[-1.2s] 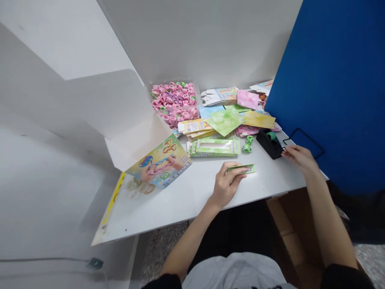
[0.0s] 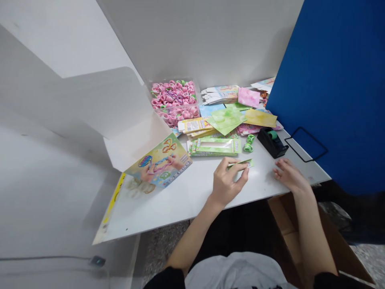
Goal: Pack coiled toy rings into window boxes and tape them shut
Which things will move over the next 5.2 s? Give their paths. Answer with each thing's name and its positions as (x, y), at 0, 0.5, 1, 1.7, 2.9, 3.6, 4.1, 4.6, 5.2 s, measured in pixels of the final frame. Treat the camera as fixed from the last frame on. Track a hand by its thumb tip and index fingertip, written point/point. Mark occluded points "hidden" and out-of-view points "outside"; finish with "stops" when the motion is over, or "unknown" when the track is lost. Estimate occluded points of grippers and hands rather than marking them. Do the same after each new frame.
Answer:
green window box: (240, 165) (242, 175) (240, 172) (239, 172) (241, 174) (241, 173) (239, 182) (232, 170) (232, 171)
left hand: (247, 168)/(247, 166) (248, 174)/(246, 163) (247, 179)/(246, 171) (246, 179)/(253, 171) (247, 181)/(252, 170) (247, 180)/(252, 169) (245, 192)/(240, 158) (247, 181)/(230, 157) (248, 178)/(229, 158)
right hand: (278, 159)/(281, 161) (271, 168)/(260, 169) (268, 171)/(256, 172) (266, 173)/(255, 173) (253, 186)/(248, 171) (253, 190)/(252, 168) (244, 189)/(242, 170) (285, 144)/(284, 146) (283, 142)/(287, 143)

